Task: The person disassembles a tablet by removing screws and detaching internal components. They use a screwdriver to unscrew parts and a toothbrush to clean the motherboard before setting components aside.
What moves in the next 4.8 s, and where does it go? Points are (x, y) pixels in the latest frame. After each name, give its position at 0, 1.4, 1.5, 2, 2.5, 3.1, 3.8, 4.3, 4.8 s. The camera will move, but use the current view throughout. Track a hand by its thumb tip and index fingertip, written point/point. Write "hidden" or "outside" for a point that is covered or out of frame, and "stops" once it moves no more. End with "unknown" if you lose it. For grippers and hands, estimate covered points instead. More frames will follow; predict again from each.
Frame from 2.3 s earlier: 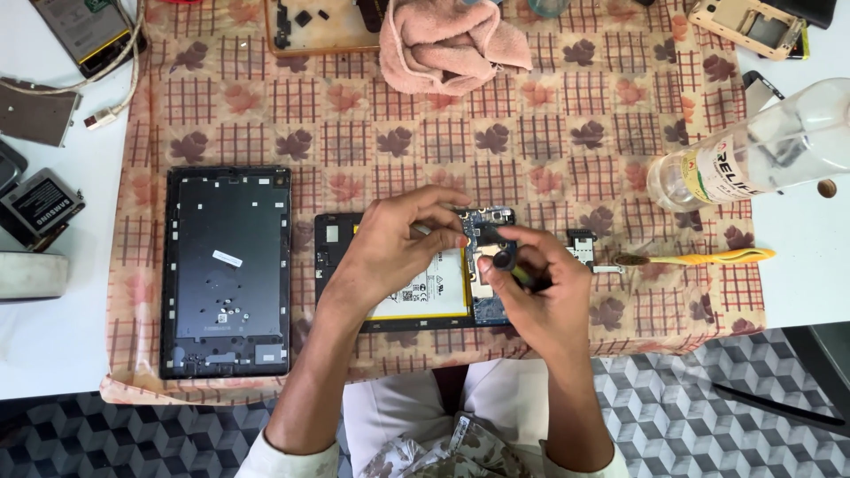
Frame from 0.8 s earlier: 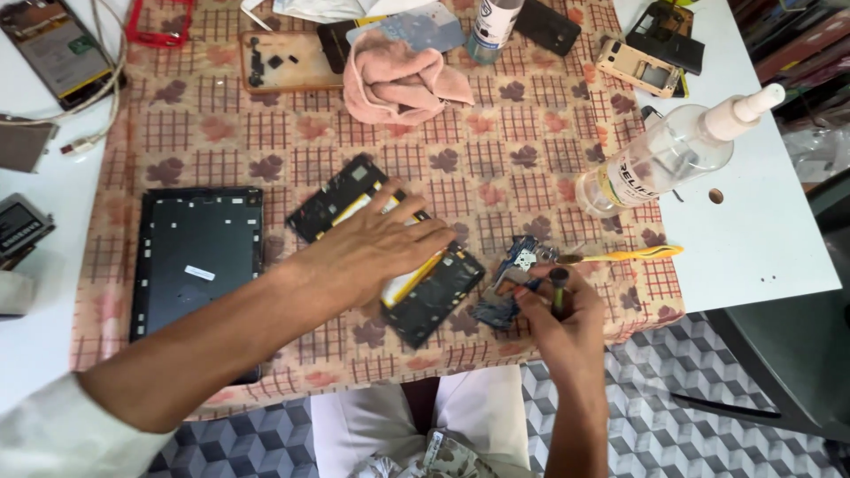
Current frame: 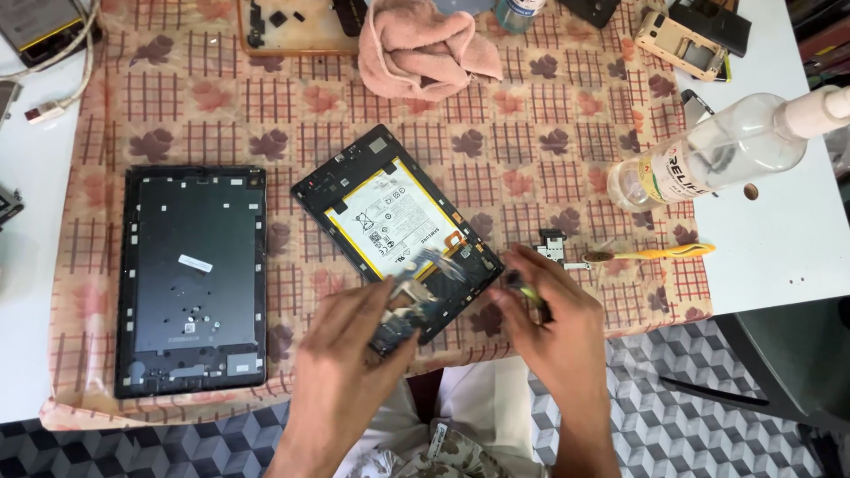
blue motherboard: (417, 297) (384, 282) (383, 281) (373, 283) (379, 281) (374, 270) stops
black and green screwdriver: (529, 293) (483, 308) (481, 311) (476, 313) (473, 313) (475, 306) stops
left hand: (411, 339)/(389, 280) (363, 307)/(397, 267) (355, 308)/(394, 268) (415, 350)/(326, 249) (408, 345)/(359, 244) (408, 329)/(339, 231) (411, 329)/(347, 229) (417, 323)/(350, 227) (417, 319)/(351, 228)
right hand: (501, 294)/(512, 263) (440, 305)/(443, 274) (444, 305)/(441, 274) (468, 298)/(436, 288) (442, 303)/(435, 286) (460, 294)/(431, 280) (447, 296)/(436, 285) stops

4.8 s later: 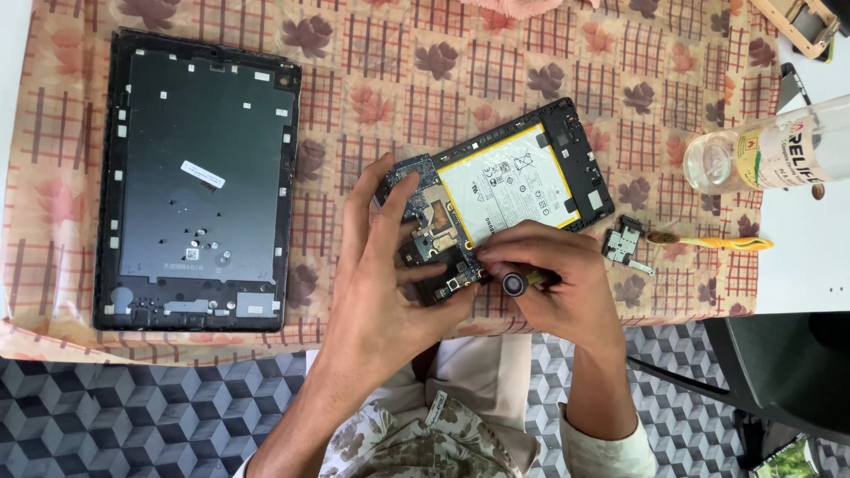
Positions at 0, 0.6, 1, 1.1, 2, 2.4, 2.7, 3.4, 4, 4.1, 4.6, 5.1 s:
black and green screwdriver: (529, 280) (532, 281) (519, 294) (523, 294) (525, 298) (510, 313) (501, 318) (514, 310) (545, 282) stops
left hand: (471, 291)/(413, 170) (472, 291)/(411, 175) (473, 293)/(415, 175) (474, 294)/(419, 176) (476, 292)/(421, 182) (483, 294)/(423, 184) (483, 291)/(424, 179) (489, 291)/(426, 180) (499, 300)/(420, 176) stops
right hand: (497, 266)/(487, 252) (507, 273)/(491, 257) (508, 277)/(488, 257) (503, 274)/(488, 258) (489, 282)/(488, 256) (478, 293)/(491, 262) (477, 294)/(489, 261) (490, 280)/(496, 259) (511, 279)/(506, 242) (511, 275)/(506, 242) (514, 269)/(507, 248) (508, 273)/(502, 251)

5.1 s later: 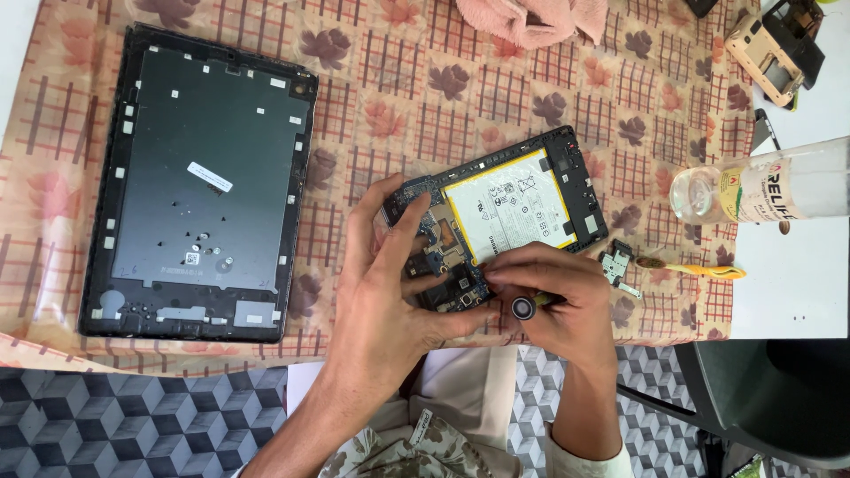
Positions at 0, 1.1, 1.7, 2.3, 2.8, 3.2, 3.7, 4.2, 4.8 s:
black and green screwdriver: (537, 301) (514, 325) (523, 319) (536, 311) (537, 312) (541, 314) stops
left hand: (492, 314)/(425, 193) (491, 325)/(429, 198) (488, 319)/(381, 182) (479, 316)/(393, 185) (484, 333)/(395, 186) (504, 337)/(403, 188) (495, 336)/(406, 188) (483, 317)/(409, 191) (505, 322)/(422, 194)
right hand: (501, 292)/(494, 271) (492, 303)/(492, 276) (492, 295)/(492, 275) (505, 289)/(494, 268) (504, 291)/(492, 267) (504, 293)/(498, 267) (493, 320)/(502, 274) (496, 314)/(505, 263) (503, 305)/(506, 268)

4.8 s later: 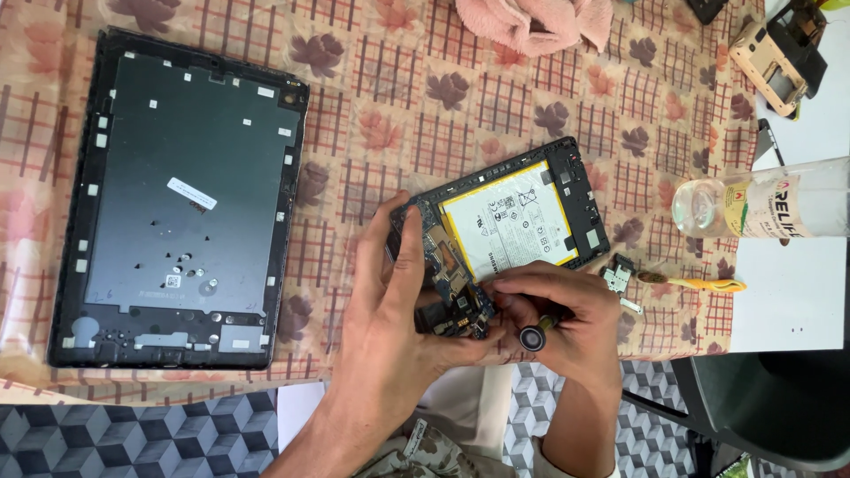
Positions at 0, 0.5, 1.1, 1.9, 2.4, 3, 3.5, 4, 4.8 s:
blue motherboard: (450, 267) (452, 267) (447, 268) (448, 267) (447, 266) (449, 271) (448, 270) (446, 268) (445, 250)
black and green screwdriver: (545, 327) (544, 326) (542, 328) (543, 328) (543, 328) (523, 343) (521, 352) (533, 347) (522, 352)
left hand: (501, 340)/(416, 205) (492, 349)/(417, 212) (496, 345)/(413, 209) (497, 346)/(414, 213) (495, 344)/(416, 210) (496, 355)/(414, 215) (500, 348)/(416, 214) (499, 349)/(435, 211) (434, 286)/(448, 264)
right hand: (499, 320)/(503, 280) (497, 348)/(499, 287) (495, 331)/(497, 287) (496, 324)/(499, 291) (493, 322)/(499, 290) (498, 313)/(503, 290) (488, 317)/(498, 290) (498, 304)/(507, 289) (474, 320)/(485, 300)

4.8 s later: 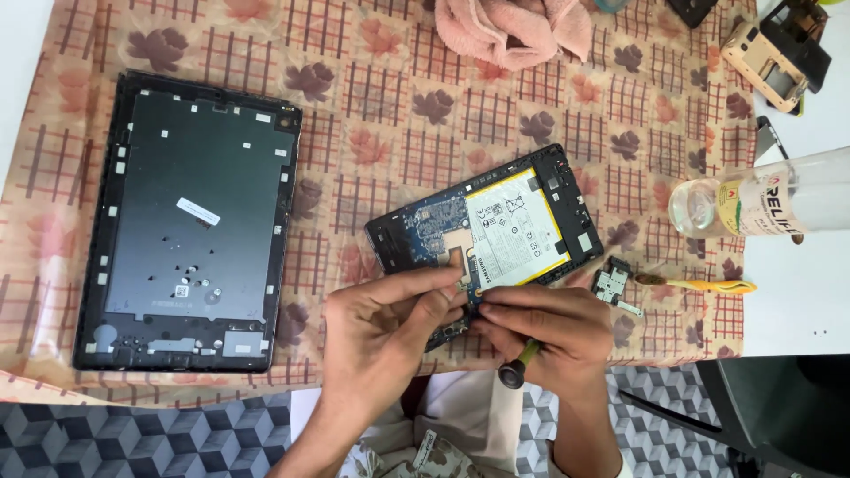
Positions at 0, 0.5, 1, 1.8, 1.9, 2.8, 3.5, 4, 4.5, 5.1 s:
opened tablet body with white battery: (486, 244) (486, 244) (486, 244) (486, 244) (486, 244) (504, 253) (500, 197) (464, 214) (423, 216) (442, 227)
blue motherboard: (449, 258) (446, 249) (430, 230) (390, 208) (403, 212) (675, 244) (655, 258) (636, 255) (586, 226) (569, 192)
black and green screwdriver: (526, 356) (535, 339) (566, 319) (534, 328) (551, 321) (701, 345) (702, 362) (696, 361) (653, 300) (606, 261)
left hand: (439, 292)/(452, 271) (446, 296)/(456, 256) (436, 305)/(438, 242) (422, 294)/(395, 218) (429, 302)/(405, 218) (519, 327)/(516, 198) (545, 243)/(506, 98) (517, 266)/(492, 133) (494, 257)/(420, 158) (513, 292)/(429, 195)
right hand: (479, 325)/(488, 305) (486, 314)/(493, 294) (517, 293)/(520, 277) (496, 295)/(496, 272) (505, 286)/(511, 262) (691, 299)/(697, 297) (684, 311)/(685, 314) (671, 307)/(679, 308) (649, 266)/(635, 261) (622, 255)/(601, 254)

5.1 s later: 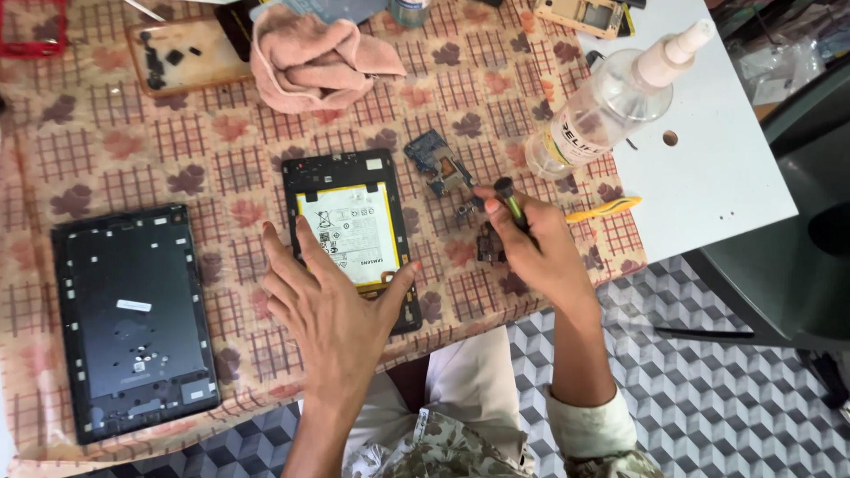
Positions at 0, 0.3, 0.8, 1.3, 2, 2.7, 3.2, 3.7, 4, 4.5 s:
black and green screwdriver: (515, 212) (507, 177) (448, 142) stops
small black and silver module with metal bracket: (490, 246) (490, 246) (490, 246) (490, 246) (482, 245) (509, 249) (519, 249) stops
yellow toothbrush: (579, 216) (579, 216) (579, 216) (579, 216) (579, 216) (581, 214) (604, 293) (567, 274) (565, 279) (576, 275)
left hand: (411, 274)/(293, 231) (404, 293)/(315, 236) (407, 289)/(375, 252) (481, 264)/(498, 239) (483, 255)/(489, 230) (475, 260)/(478, 232) (483, 262)/(489, 234) stops
right hand: (492, 205)/(484, 211) (503, 195)/(510, 146) (506, 319)/(462, 308) (547, 370)/(511, 351) (580, 299)/(573, 289) (562, 230)/(560, 209) (549, 295)/(585, 278) (517, 279)/(535, 258) (518, 273)/(528, 268) (528, 268)/(556, 260)

